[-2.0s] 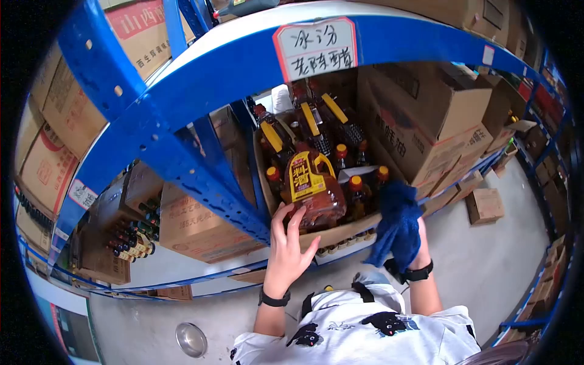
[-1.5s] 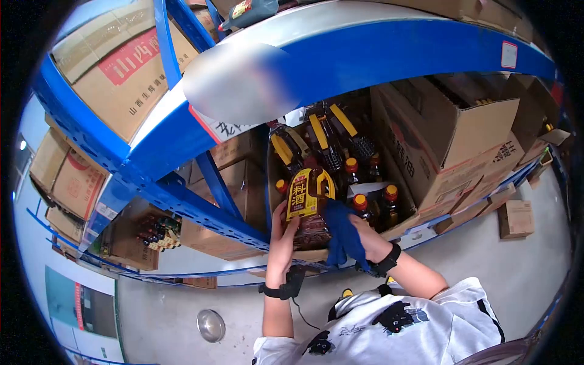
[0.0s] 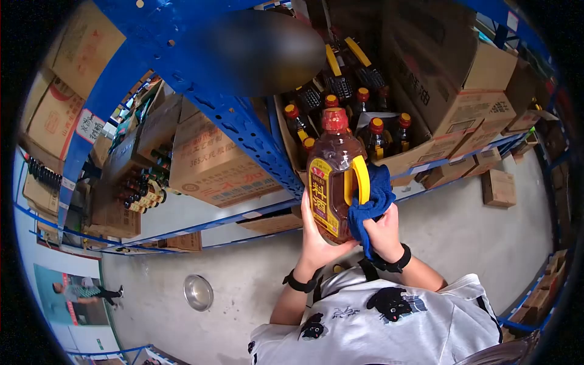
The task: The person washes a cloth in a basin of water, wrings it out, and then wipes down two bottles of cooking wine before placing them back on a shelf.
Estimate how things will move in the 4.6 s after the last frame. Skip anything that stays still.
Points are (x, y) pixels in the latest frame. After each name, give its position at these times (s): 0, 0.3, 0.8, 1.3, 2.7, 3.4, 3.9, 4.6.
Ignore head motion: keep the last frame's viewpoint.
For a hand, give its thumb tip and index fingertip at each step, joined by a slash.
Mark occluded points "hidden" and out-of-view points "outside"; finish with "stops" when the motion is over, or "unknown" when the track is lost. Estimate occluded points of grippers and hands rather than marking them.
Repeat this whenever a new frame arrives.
blue cloth: (376, 201) (375, 195) (357, 181) (363, 191) (372, 184) (370, 181) (401, 197) (352, 166)
cooking wine bottle with yellow handle: (336, 182) (334, 173) (320, 181) (323, 179) (351, 165) (350, 161) (347, 168) (348, 162)
left hand: (361, 239)/(311, 186) (368, 227)/(317, 178) (345, 233)/(318, 192) (353, 230)/(319, 190) (365, 197)/(318, 184) (370, 196)/(326, 182) (384, 210)/(323, 181) (384, 207)/(323, 183)
right hand: (358, 213)/(360, 195) (357, 213)/(357, 191) (354, 206)/(340, 172) (369, 216)/(353, 192) (367, 221)/(358, 192) (369, 212)/(356, 186) (404, 209)/(405, 203) (368, 200)/(361, 189)

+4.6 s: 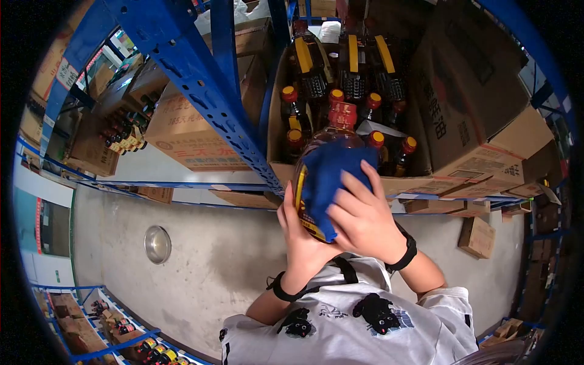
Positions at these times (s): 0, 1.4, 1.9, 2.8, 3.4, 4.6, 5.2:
blue cloth: (330, 181) (349, 240) (302, 231) (287, 222) (335, 215) (310, 262) (335, 227)
cooking wine bottle with yellow handle: (328, 173) (302, 222) (259, 244) (248, 258) (256, 266) (269, 230) (249, 271)
left hand: (352, 233)/(294, 187) (299, 305)/(291, 210) (254, 310)/(270, 245) (283, 276)/(207, 252) (263, 304)/(174, 280) (262, 295)/(241, 259) (255, 302)/(207, 281)
right hand: (335, 225)/(332, 210) (316, 246)/(321, 199) (287, 273)/(268, 238) (275, 257)/(268, 201) (357, 211)/(320, 174) (288, 258)/(293, 219) (304, 234)/(314, 174)

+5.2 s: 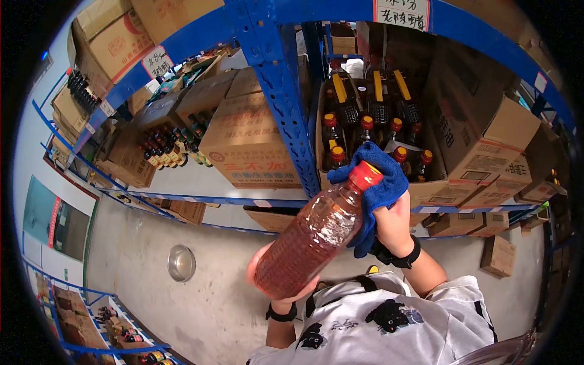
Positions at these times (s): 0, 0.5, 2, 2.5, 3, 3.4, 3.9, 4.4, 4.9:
blue cloth: (381, 190) (366, 208) (365, 218) (346, 205) (343, 202) (374, 247) (318, 254) (310, 262) (287, 226)
cooking wine bottle with yellow handle: (313, 235) (317, 239) (317, 186) (303, 202) (333, 250) (328, 245) (278, 223) (265, 233) (300, 271)
left hand: (308, 277)/(266, 256) (290, 297)/(286, 283) (300, 247)/(283, 215) (314, 262)/(268, 223) (315, 295)/(298, 242) (302, 293)/(298, 248) (273, 279)/(280, 248) (252, 275)/(262, 246) (246, 284)/(269, 258)
right hand: (361, 195)/(366, 155) (361, 196)/(347, 179) (318, 254)/(326, 223) (321, 223)/(337, 175) (361, 210)/(341, 208) (342, 261)/(336, 218) (289, 297)/(290, 230) (292, 289)/(287, 243) (299, 243)/(285, 229)

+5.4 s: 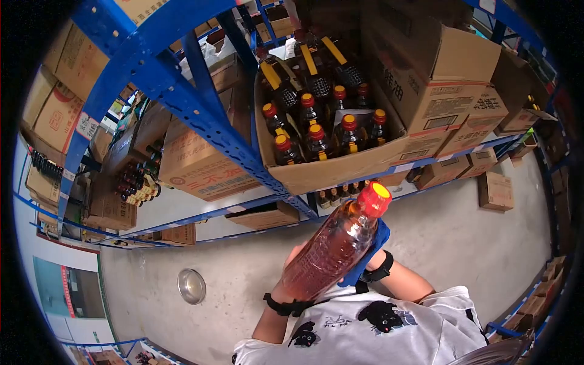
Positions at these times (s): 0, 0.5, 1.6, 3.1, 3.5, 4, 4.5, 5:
blue cloth: (370, 248) (373, 232) (279, 275) (217, 234) (253, 234) (309, 185) (308, 117) (270, 92)
cooking wine bottle with yellow handle: (333, 248) (346, 254) (233, 253) (175, 194) (181, 195) stops
cooking wine bottle with yellow handle: (276, 80) (276, 80) (276, 80) (276, 80) (276, 80) (276, 80) (276, 80) (269, 64)
left hand: (300, 242)/(326, 239) (362, 269)/(333, 233) (215, 265)/(221, 249) (184, 192)/(175, 196) (185, 201)/(177, 201) (241, 196)/(231, 186) (234, 211)/(225, 205) (208, 226)/(202, 223)
right hand: (356, 223)/(344, 213) (362, 247)/(357, 225) (275, 252)/(267, 242) (212, 239)/(214, 221) (244, 238)/(253, 208) (318, 191)/(313, 165) (276, 56)/(283, 71) (259, 68)/(269, 66)

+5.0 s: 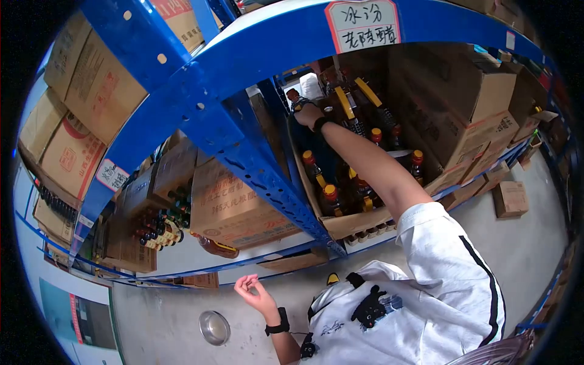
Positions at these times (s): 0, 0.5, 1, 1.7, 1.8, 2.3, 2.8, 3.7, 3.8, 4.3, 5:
blue cloth: (306, 137) (323, 134) (391, 230) (357, 297) (339, 307) (256, 325) (247, 342) (197, 297) (195, 317) (216, 299) (230, 298)
cooking wine bottle with yellow handle: (302, 108) (309, 102) (348, 207) (324, 282) (306, 291) (227, 310) (214, 322) (245, 307) (232, 321) (230, 316) (237, 309)
left hand: (254, 280)/(247, 277) (260, 273)/(253, 270) (349, 262)/(326, 227) (319, 303)/(322, 262) (296, 312)/(307, 271) (210, 320)/(228, 296) (210, 314)/(228, 309) (224, 322)/(239, 298) (235, 325)/(240, 298) (244, 328)/(230, 302) (251, 317)/(240, 297)
right hand: (294, 112)/(302, 109) (307, 85)/(310, 92) (382, 175)/(361, 186) (354, 311)/(339, 284) (342, 328)/(321, 300) (263, 352)/(245, 319) (255, 363)/(241, 349) (214, 329)/(201, 288) (220, 355)/(201, 317) (223, 316)/(212, 303) (238, 314)/(224, 302)

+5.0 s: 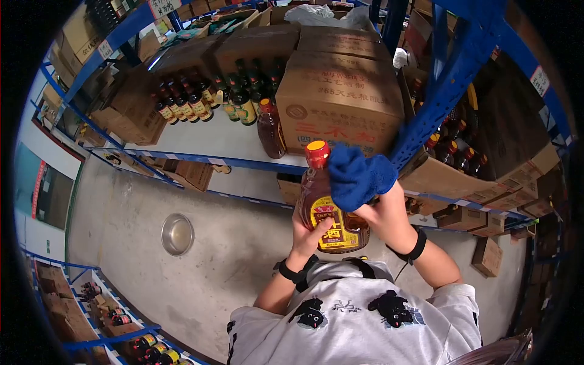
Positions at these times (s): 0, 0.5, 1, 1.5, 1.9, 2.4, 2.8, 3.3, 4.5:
blue cloth: (359, 177) (369, 181) (372, 179) (391, 196) (400, 194) (380, 200) (375, 230) (398, 202) (352, 215)
cooking wine bottle with yellow handle: (328, 203) (342, 213) (343, 208) (345, 208) (355, 222) (341, 206) (324, 198) (324, 186) (291, 182)
left hand: (333, 220)/(320, 192) (335, 236)/(330, 191) (347, 229)/(334, 196) (350, 236)/(326, 194) (348, 247)/(339, 198) (344, 231)/(326, 192) (311, 222)/(300, 187) (320, 228)/(312, 189) (266, 215)/(296, 162)
right hand: (351, 204)/(348, 180) (359, 216)/(342, 172) (340, 193)/(344, 166) (353, 212)/(355, 179) (378, 228)/(363, 192) (351, 209)/(361, 154) (351, 224)/(355, 192) (376, 197)/(380, 172) (346, 253)/(328, 232)

